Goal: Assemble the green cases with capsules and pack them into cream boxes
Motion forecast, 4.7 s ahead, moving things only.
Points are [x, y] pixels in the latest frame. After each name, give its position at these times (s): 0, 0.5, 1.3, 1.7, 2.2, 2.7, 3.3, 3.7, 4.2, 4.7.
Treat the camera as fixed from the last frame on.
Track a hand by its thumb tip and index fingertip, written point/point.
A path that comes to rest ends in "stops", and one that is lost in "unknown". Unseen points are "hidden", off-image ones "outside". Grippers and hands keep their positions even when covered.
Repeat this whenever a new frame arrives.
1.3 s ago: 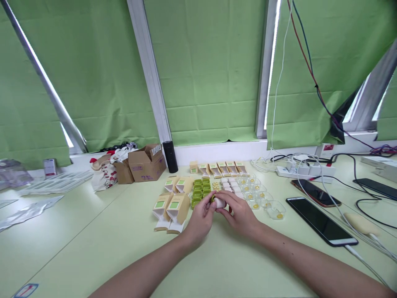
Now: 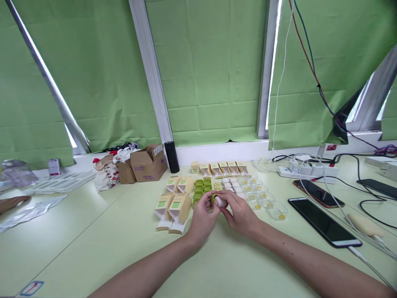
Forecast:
green case with white capsule: [218, 201] [217, 201] [218, 201] [218, 201] [218, 199] [221, 195] [220, 200] [220, 200] [213, 191] [208, 189]
left hand: [222, 201]/[219, 193] [222, 201]/[218, 194] [224, 201]/[221, 194] [224, 201]/[221, 194] [224, 202]/[219, 192] [215, 197]/[213, 188] [212, 203]/[223, 193] [215, 204]/[223, 191] [213, 195]/[211, 188] [210, 187]/[207, 198]
right hand: [222, 206]/[215, 199] [222, 206]/[215, 199] [221, 206]/[215, 199] [221, 206]/[216, 199] [222, 206]/[217, 193] [223, 201]/[222, 191] [225, 193]/[221, 195] [225, 193]/[223, 201] [225, 194]/[224, 199] [277, 206]/[273, 204]

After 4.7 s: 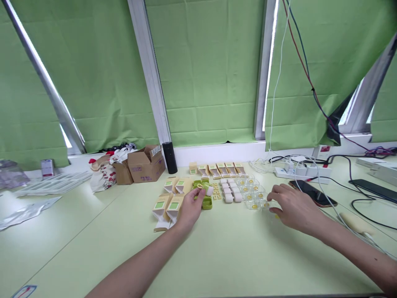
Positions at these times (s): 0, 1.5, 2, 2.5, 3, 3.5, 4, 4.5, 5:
green case with white capsule: [206, 190] [204, 188] [199, 186] [202, 181] [205, 187] [208, 189] [210, 192] [213, 192] [215, 190]
clear plastic cover with yellow sticker: [274, 208] [222, 199] [223, 190] [223, 191] [217, 192] stops
left hand: [208, 188]/[205, 199] [202, 186]/[203, 195] [198, 183]/[201, 191] [205, 178]/[206, 185] [207, 184]/[208, 188] [210, 186]/[210, 192] [213, 190]/[213, 191] [214, 191]/[211, 187] [216, 196]/[212, 186]
right hand: [273, 205]/[270, 204] [220, 207]/[219, 195] [225, 184]/[221, 184] [218, 193]/[222, 188] [222, 190]/[221, 187] [225, 189]/[222, 188] [218, 196]/[221, 191] [214, 202]/[217, 188] [218, 195]/[219, 186]

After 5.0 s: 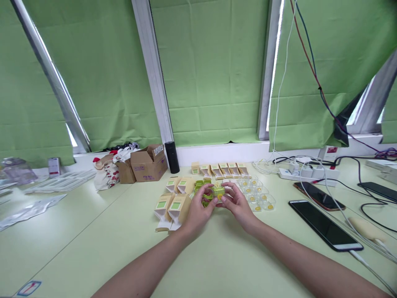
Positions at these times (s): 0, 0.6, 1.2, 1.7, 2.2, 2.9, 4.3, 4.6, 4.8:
green case with white capsule: [218, 190] [219, 192] [220, 193] [216, 190] [215, 197] [222, 213] stops
clear plastic cover with yellow sticker: [219, 193] [220, 194] [221, 194] [218, 193] [219, 198] [222, 217] stops
left hand: [218, 197]/[214, 187] [219, 196]/[214, 188] [218, 199]/[215, 190] [219, 197]/[213, 185] [220, 204]/[217, 190] [225, 224]/[230, 210] [214, 178]/[211, 174] unknown
right hand: [220, 196]/[222, 187] [223, 194]/[221, 186] [226, 191]/[223, 186] [223, 194]/[224, 185] [227, 192]/[227, 183] [231, 187]/[231, 183] [231, 187]/[229, 186] stops

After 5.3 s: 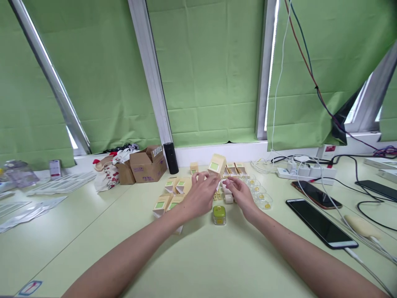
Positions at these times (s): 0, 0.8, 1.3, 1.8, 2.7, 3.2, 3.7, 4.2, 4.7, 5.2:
cream box with green label: [216, 166] [221, 177] hidden [206, 195] [193, 185] [185, 186] hidden [183, 188] stops
left hand: [210, 192]/[224, 181] [214, 190]/[211, 172] [202, 196]/[210, 184] [205, 199]/[206, 190] [201, 187]/[199, 176] [204, 188]/[202, 180] [207, 197]/[205, 182] [209, 197]/[207, 184] stops
right hand: [225, 179]/[226, 178] [222, 187]/[223, 180] [227, 194]/[224, 174] [226, 192]/[222, 184] [223, 195]/[219, 184] [222, 197]/[212, 187] [223, 195]/[216, 184] [221, 197]/[215, 185] stops

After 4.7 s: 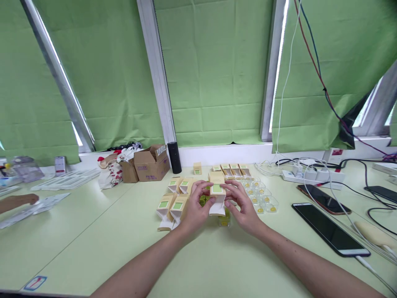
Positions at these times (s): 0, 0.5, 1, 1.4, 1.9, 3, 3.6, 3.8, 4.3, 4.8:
left hand: [216, 196]/[214, 186] [216, 197]/[214, 186] [217, 198]/[215, 186] [218, 207]/[217, 182] [220, 207]/[215, 181] [214, 198]/[211, 186] unknown

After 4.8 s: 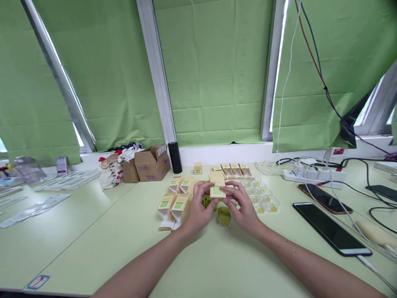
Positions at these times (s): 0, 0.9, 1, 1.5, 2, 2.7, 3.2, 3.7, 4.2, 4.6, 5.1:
green case with white capsule: [224, 214] [224, 214] [224, 214] [228, 209] [231, 206] [231, 207] [230, 208] [230, 207] [230, 201] [230, 185] [223, 193]
clear plastic cover with yellow sticker: [225, 219] [225, 219] [225, 219] [228, 213] [231, 212] [231, 212] [231, 213] [230, 212] [230, 205] [228, 187] [219, 195]
cream box with green label: [218, 187] [210, 184] [209, 183] [215, 189] [218, 217] stops
left hand: [218, 197]/[215, 185] [211, 190]/[208, 185] [210, 189]/[206, 184] [216, 195]/[211, 184] [211, 223]/[212, 204] [214, 216]/[215, 218] [211, 203]/[214, 197] [209, 213]/[212, 191] stops
right hand: [225, 198]/[220, 190] [224, 210]/[213, 196] [224, 209]/[214, 199] [231, 215]/[228, 209] [232, 213]/[231, 208] [233, 213]/[231, 208] [232, 213]/[230, 208] [235, 215]/[231, 208] [233, 207]/[230, 201] [233, 189]/[233, 182] [225, 201]/[222, 191]

